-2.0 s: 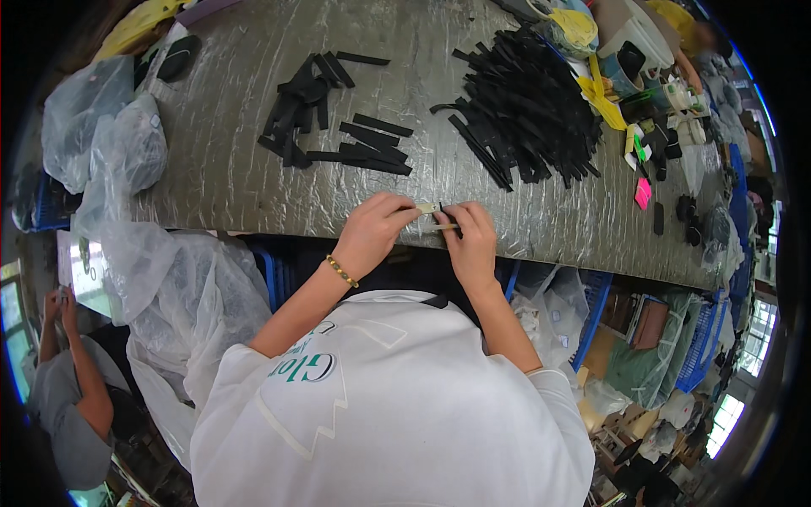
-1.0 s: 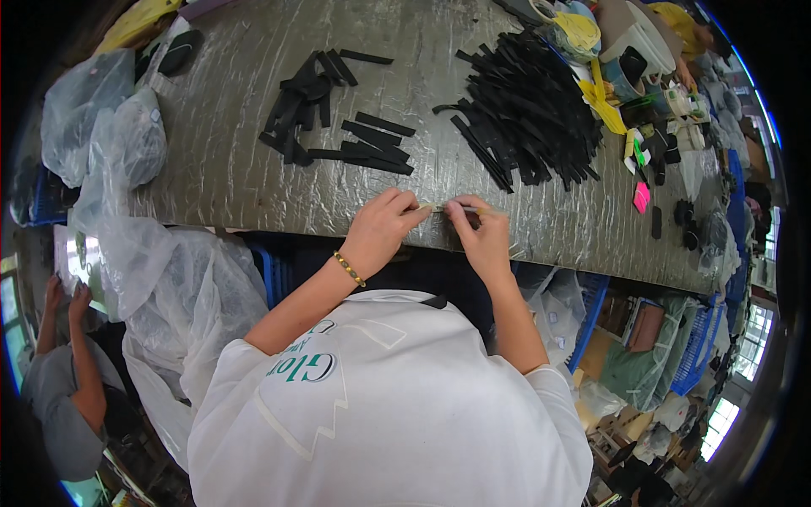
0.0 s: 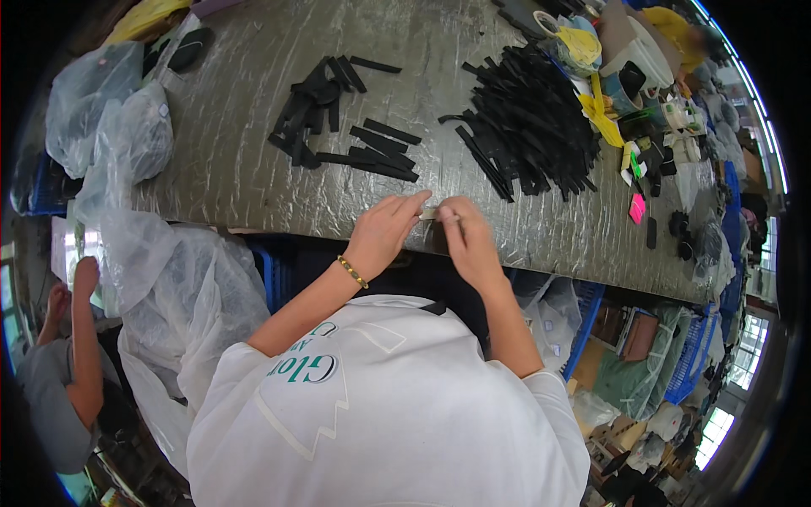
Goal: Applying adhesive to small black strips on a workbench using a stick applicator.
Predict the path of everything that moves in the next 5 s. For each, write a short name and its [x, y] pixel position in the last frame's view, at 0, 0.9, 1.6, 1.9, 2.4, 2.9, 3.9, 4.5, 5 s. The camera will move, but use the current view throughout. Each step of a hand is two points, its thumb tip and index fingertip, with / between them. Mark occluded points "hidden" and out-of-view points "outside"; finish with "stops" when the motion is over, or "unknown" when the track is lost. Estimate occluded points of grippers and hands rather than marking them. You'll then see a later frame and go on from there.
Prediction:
beige flat template strip: [426, 213] [340, 155] [393, 191] [419, 216] [425, 219] [423, 219] [423, 219] [417, 219] [425, 216]
thin stick applicator: [454, 217] [477, 214] [421, 240] [438, 236] [443, 232] [474, 219] [470, 222] [458, 222] [441, 220]
black strip: [433, 212] [470, 174] [484, 176] stops
black strip: [385, 172] [385, 172] [403, 207] [436, 217] [441, 219] [439, 220] [438, 220] [434, 215] [431, 211]
left hand: [417, 222]/[429, 195] [327, 175]/[322, 167] [377, 204]/[378, 194] [399, 228]/[405, 218] [400, 234]/[417, 223] [403, 236]/[427, 223] [408, 236]/[428, 224] [408, 225]/[429, 187] [408, 223]/[426, 193]
right hand: [440, 217]/[438, 214] [470, 208]/[476, 195] [429, 219]/[430, 209] [433, 231]/[441, 220] [433, 232]/[444, 224] [500, 202]/[464, 210] [449, 218]/[447, 220] [431, 218]/[429, 218] [447, 221]/[448, 208]

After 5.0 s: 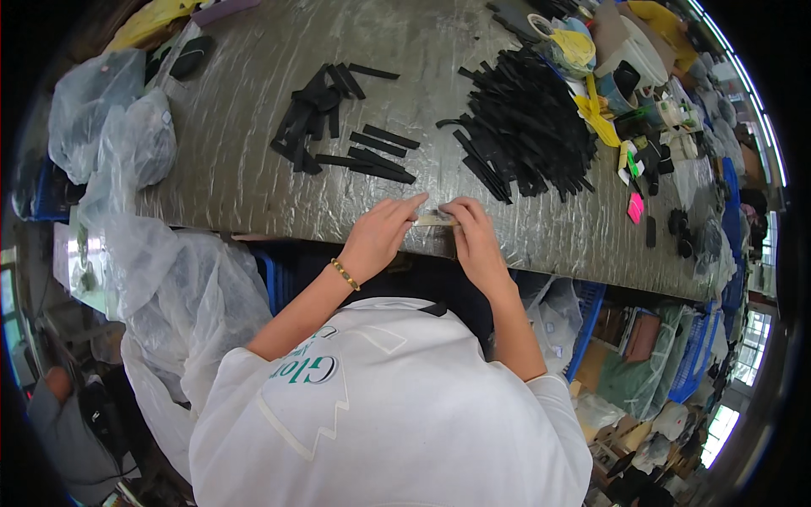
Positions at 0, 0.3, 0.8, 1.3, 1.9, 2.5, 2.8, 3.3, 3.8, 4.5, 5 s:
beige flat template strip: [426, 219] [419, 214] [340, 170] [354, 171] [418, 221] [424, 221] [425, 222] [424, 220] [424, 220] [416, 218] [422, 214]
thin stick applicator: [441, 223] [439, 220] [460, 209] [402, 205] [441, 243] [467, 225] [479, 226] [474, 224] [471, 225] [444, 223] [442, 221]
black strip: [431, 214] [417, 222] [473, 173] [477, 180] stops
black strip: hidden [382, 173] [382, 173] [388, 179] [435, 221] [443, 222] [442, 221] [439, 222] [439, 221] [428, 221] [420, 221]
left hand: [408, 227]/[426, 197] [400, 222]/[408, 205] [325, 189]/[323, 181] [337, 194]/[333, 183] [395, 234]/[405, 224] [401, 236]/[422, 225] [406, 237]/[426, 225] [406, 236]/[426, 224] [406, 237]/[426, 225] [409, 227]/[428, 195] [406, 221]/[409, 210]
right hand: [447, 224]/[448, 212] [441, 224]/[440, 208] [458, 204]/[467, 190] [419, 192]/[415, 178] [435, 233]/[442, 227] [465, 217]/[458, 219] [490, 204]/[462, 213] [453, 217]/[446, 223] [451, 219]/[447, 223] [429, 217]/[428, 218] [438, 225]/[438, 208]

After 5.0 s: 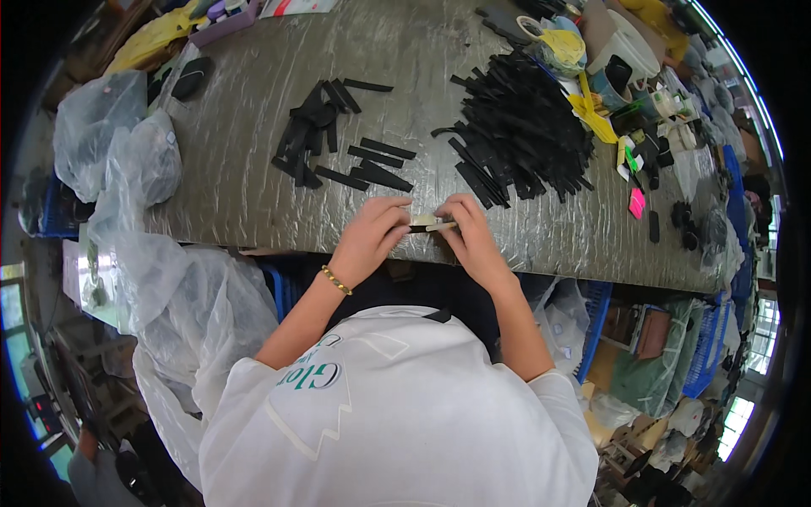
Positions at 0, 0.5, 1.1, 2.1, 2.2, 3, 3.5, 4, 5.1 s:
beige flat template strip: [421, 221] [322, 174] [373, 200] [426, 231] [427, 232] [428, 233] [427, 232] [420, 234] [362, 186]
thin stick applicator: [441, 227] [457, 222] [415, 264] [448, 259] [449, 259] [473, 235] [471, 237] [450, 238] [412, 189]
black strip: [419, 228] [458, 180] stops
black strip: [341, 177] [341, 177] [386, 224] [440, 233] [441, 233] [442, 232] [434, 237] hidden [465, 192]
left hand: [406, 228]/[407, 218] [310, 195]/[306, 187] [354, 215]/[355, 206] [402, 248]/[420, 237] [403, 248]/[423, 237] [411, 252]/[429, 239] [408, 245]/[428, 226] [412, 239]/[424, 215] [346, 205]/[344, 197]
right hand: [438, 231]/[437, 214] [452, 219]/[457, 199] [423, 244]/[417, 227] [441, 243]/[447, 237] [442, 243]/[448, 237] [449, 231]/[448, 233] [443, 234]/[443, 236] [433, 235]/[433, 231] [411, 193]/[415, 181]

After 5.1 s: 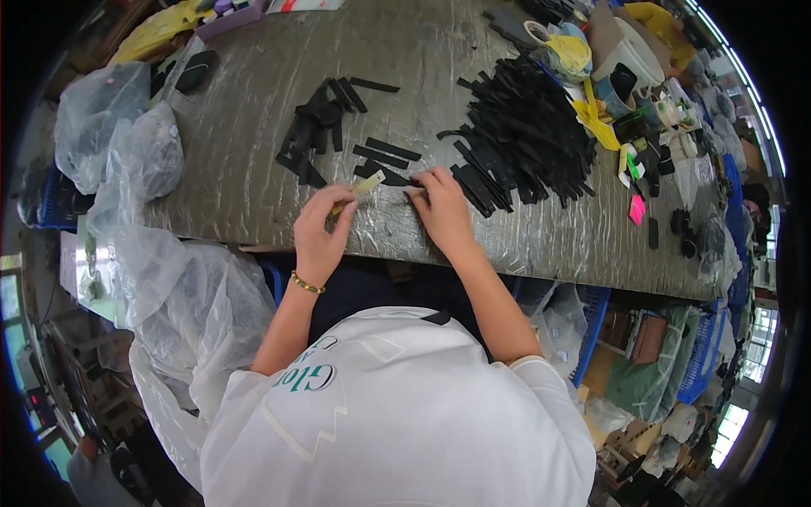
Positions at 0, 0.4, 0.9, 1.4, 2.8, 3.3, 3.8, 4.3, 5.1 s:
beige flat template strip: [366, 186] [396, 204] [422, 229] [428, 229] [419, 229] [426, 229] [376, 189] [381, 182] [404, 212]
thin stick applicator: [416, 190] [428, 252] [445, 243] [454, 240] [456, 233] [442, 235] [444, 247] [416, 227] [423, 268]
black strip: [393, 175] [405, 217] [440, 230] [442, 230] hidden [433, 224] [414, 226] [459, 181] [454, 191]
black strip: [383, 177] [383, 177] [383, 177] [383, 177] [383, 177] [383, 177] [383, 177] [383, 177] [427, 222]
left hand: [350, 205]/[348, 197] [376, 219]/[378, 209] [401, 242]/[409, 233] [405, 244]/[424, 233] [412, 237]/[429, 204] [411, 236]/[425, 212] [363, 205]/[363, 194] [366, 199]/[365, 188] [384, 221]/[389, 211]
right hand: [414, 194]/[418, 182] [436, 226]/[433, 213] [434, 242]/[446, 231] [450, 234]/[451, 230] [430, 231]/[429, 229] [447, 237]/[444, 221] [439, 239]/[439, 222] [425, 213]/[426, 193] [425, 255]/[422, 229]

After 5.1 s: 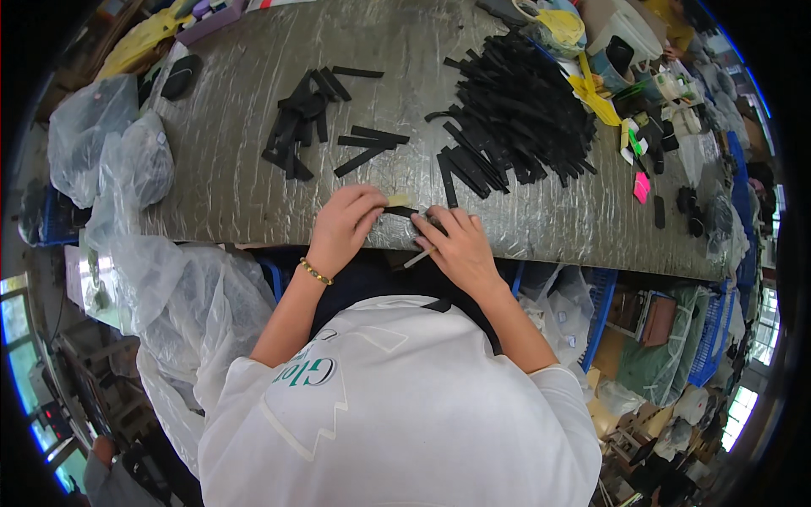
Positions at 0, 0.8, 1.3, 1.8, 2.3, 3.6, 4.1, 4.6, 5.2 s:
beige flat template strip: [395, 200] [401, 211] [403, 212] [406, 211] [404, 210] [404, 212] [396, 211] [394, 206] [366, 151]
thin stick applicator: [419, 256] [429, 232] [424, 237] [427, 215] [455, 209] [450, 212] [426, 211] [412, 211] [441, 229]
black strip: [405, 213] [417, 209] [415, 210] [417, 205] [414, 208] [414, 212] [411, 206] [408, 201] [417, 197]
left hand: [376, 211]/[380, 200] [383, 229]/[389, 217] [381, 231]/[393, 218] [381, 229]/[399, 214] [385, 231]/[403, 215] [385, 228]/[405, 214] [390, 221]/[400, 192] [384, 218]/[389, 195] [353, 170]/[350, 165]
right hand: [422, 243]/[417, 217] [418, 221]/[426, 212] [419, 221]/[424, 215] [424, 211]/[426, 199] [427, 207]/[426, 208] [426, 211]/[427, 211] [404, 212]/[403, 209] [420, 215]/[414, 198] [444, 219]/[441, 199]

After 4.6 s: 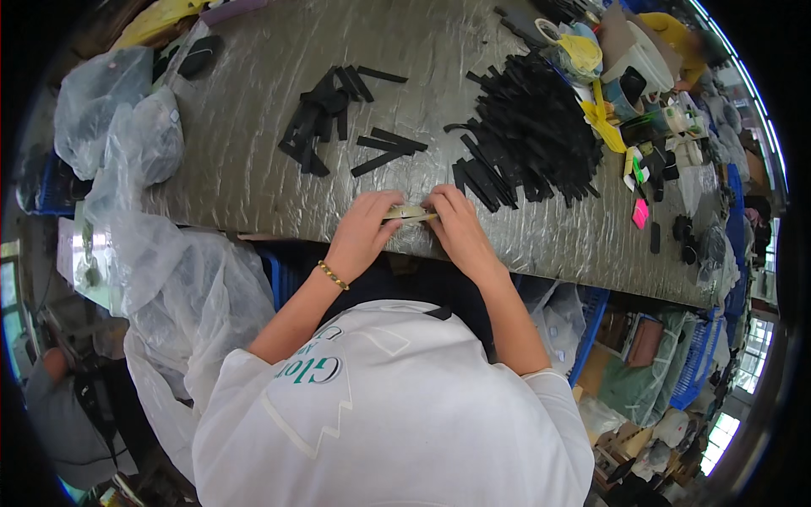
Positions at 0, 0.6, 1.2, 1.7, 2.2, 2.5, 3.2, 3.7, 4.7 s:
beige flat template strip: [405, 210] [383, 153] [411, 210] [413, 210] [417, 211] [417, 212] [415, 210] [418, 210] [415, 197]
thin stick applicator: [422, 217] [448, 237] [441, 205] [430, 220] [437, 229] [445, 219] [464, 214] [460, 216] [427, 202]
black strip: [376, 162] [381, 160] [414, 204] [427, 210] [430, 212] [430, 214] [428, 211] [427, 215] [409, 207]
black strip: [384, 146] [384, 146] [408, 187] [405, 169] stops
left hand: [394, 221]/[402, 199] [368, 171]/[366, 165] [387, 223]/[395, 215] [391, 225]/[401, 214] [394, 228]/[409, 214] [395, 228]/[413, 214] [399, 226]/[417, 214] [398, 222]/[418, 208] [397, 206]/[401, 195]
right hand: [429, 221]/[426, 205] [452, 228]/[451, 208] [432, 206]/[434, 189] [425, 223]/[428, 206] [430, 220]/[437, 216] [435, 217]/[439, 218] [438, 211]/[438, 210] [434, 214]/[434, 213] [432, 208]/[430, 188]

